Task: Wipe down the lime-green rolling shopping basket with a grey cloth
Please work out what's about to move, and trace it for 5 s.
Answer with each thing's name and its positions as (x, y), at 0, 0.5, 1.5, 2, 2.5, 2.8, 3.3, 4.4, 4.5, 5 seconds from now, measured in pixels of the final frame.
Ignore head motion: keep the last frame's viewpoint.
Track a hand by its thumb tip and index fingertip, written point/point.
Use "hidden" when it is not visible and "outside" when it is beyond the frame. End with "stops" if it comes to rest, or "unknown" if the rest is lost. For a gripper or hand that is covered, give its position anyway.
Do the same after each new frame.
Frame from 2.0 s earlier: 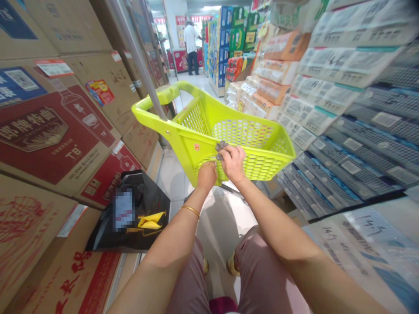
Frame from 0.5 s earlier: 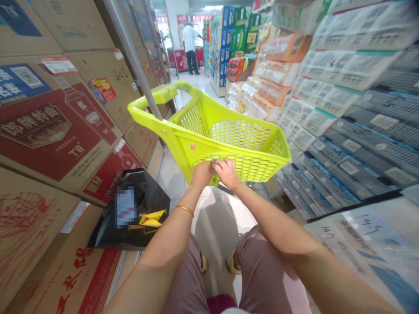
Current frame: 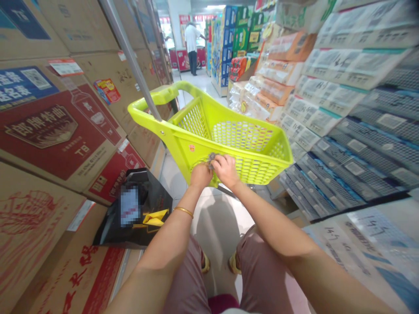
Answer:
grey cloth: (212, 160) (214, 152) (224, 155) (222, 160) (224, 153) (223, 154) (223, 164) (221, 160) (222, 155) (222, 164)
left hand: (210, 167)/(210, 169) (209, 166)/(209, 169) (219, 165)/(218, 164) stops
right hand: (213, 165)/(210, 163) (216, 158)/(211, 154) (224, 161)/(221, 157) (222, 167)/(219, 165) (224, 159)/(220, 156) (223, 160)/(220, 157) (222, 169)/(220, 168) (223, 164)/(219, 161) (223, 158)/(220, 156) (221, 172)/(219, 170)

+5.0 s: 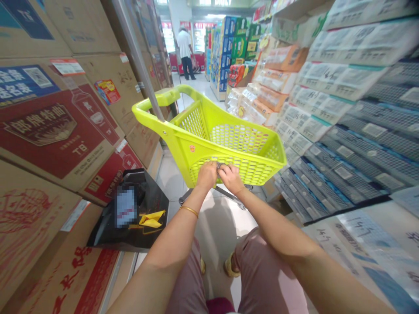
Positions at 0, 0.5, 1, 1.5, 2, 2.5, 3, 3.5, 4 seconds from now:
grey cloth: (219, 167) (222, 150) (219, 166) (222, 150) (218, 165) (219, 152) (217, 166) (229, 157) (225, 157)
right hand: (219, 174)/(217, 172) (222, 157)/(218, 154) (218, 174)/(216, 172) (222, 156)/(219, 153) (218, 172)/(216, 170) (219, 158)/(216, 155) (218, 174)/(215, 171) (230, 164)/(226, 159) (226, 164)/(222, 159)

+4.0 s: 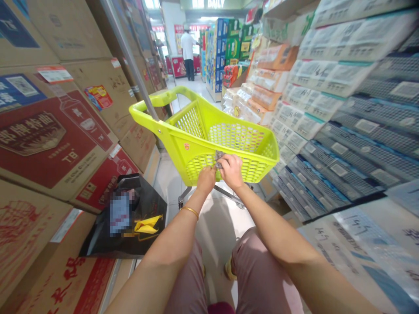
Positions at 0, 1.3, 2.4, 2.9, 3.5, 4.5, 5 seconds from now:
grey cloth: (219, 159) (217, 159) (220, 159) (219, 168) (218, 165) (219, 167) (224, 155)
right hand: (220, 166)/(216, 161) (218, 164)/(214, 161) (221, 164)/(217, 161) (221, 174)/(218, 172) (220, 171)/(217, 169) (221, 173)/(218, 172) (224, 160)/(220, 157)

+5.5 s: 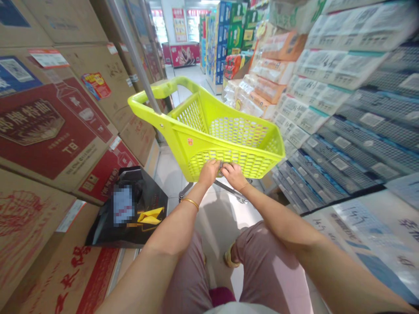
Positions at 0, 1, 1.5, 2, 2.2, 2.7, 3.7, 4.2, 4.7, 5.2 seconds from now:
grey cloth: (221, 166) (222, 163) (222, 169) (222, 162) (222, 171) (226, 157) (226, 153) (229, 153) (232, 153) (232, 160)
left hand: (219, 165)/(221, 166) (218, 171)/(220, 172) (219, 170)/(221, 171) (218, 170)/(220, 172) (219, 171)/(220, 172) (218, 171)/(220, 171) (217, 170)/(219, 172) (227, 162)/(229, 163) (226, 160)/(229, 159) (226, 162)/(229, 159)
right hand: (223, 173)/(220, 171) (223, 169)/(220, 167) (223, 174)/(220, 172) (223, 169)/(220, 167) (223, 177)/(220, 176) (227, 162)/(222, 159) (228, 157)/(224, 156) (229, 157)/(227, 155) (233, 158)/(230, 156) (232, 165)/(229, 163)

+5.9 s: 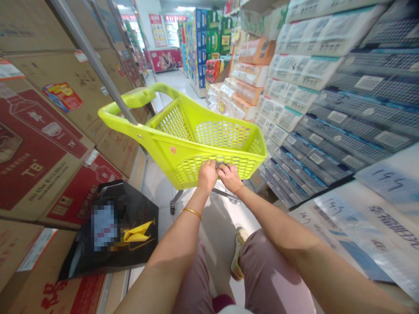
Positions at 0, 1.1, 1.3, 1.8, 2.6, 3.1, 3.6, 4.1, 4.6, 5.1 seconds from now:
grey cloth: (219, 167) (218, 164) (221, 150) (217, 166) (219, 161) (219, 167) (218, 156) (219, 171) (219, 156) (219, 171)
right hand: (218, 173)/(215, 172) (218, 170)/(214, 168) (222, 158)/(217, 155) (220, 171)/(216, 170) (220, 165)/(218, 163) (220, 173)/(217, 171) (220, 163)/(216, 160) (220, 177)/(216, 174) (221, 161)/(216, 159) (220, 177)/(217, 176)

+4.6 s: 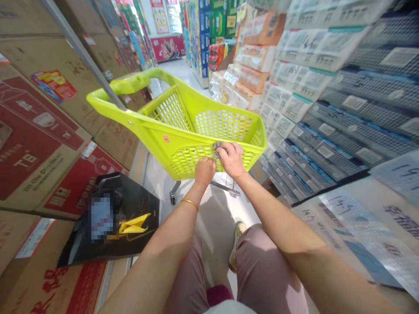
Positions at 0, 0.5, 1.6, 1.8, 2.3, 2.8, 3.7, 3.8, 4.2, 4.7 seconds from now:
grey cloth: (217, 148) (218, 164) (221, 154) (224, 154) (218, 150) (216, 164) (218, 164) (220, 158) (219, 160) (217, 149)
right hand: (219, 154)/(214, 151) (218, 171)/(216, 169) (223, 159)/(220, 156) (225, 159)/(222, 156) (218, 155)/(215, 153) (218, 169)/(216, 167) (220, 169)/(217, 167) (221, 163)/(217, 160) (221, 169)/(217, 167) (219, 156)/(215, 152)

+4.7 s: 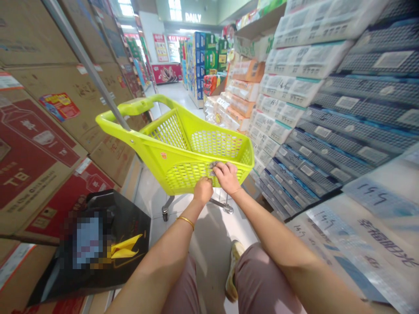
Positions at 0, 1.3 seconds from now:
left hand: (208, 184)/(211, 184) (215, 172)/(217, 172)

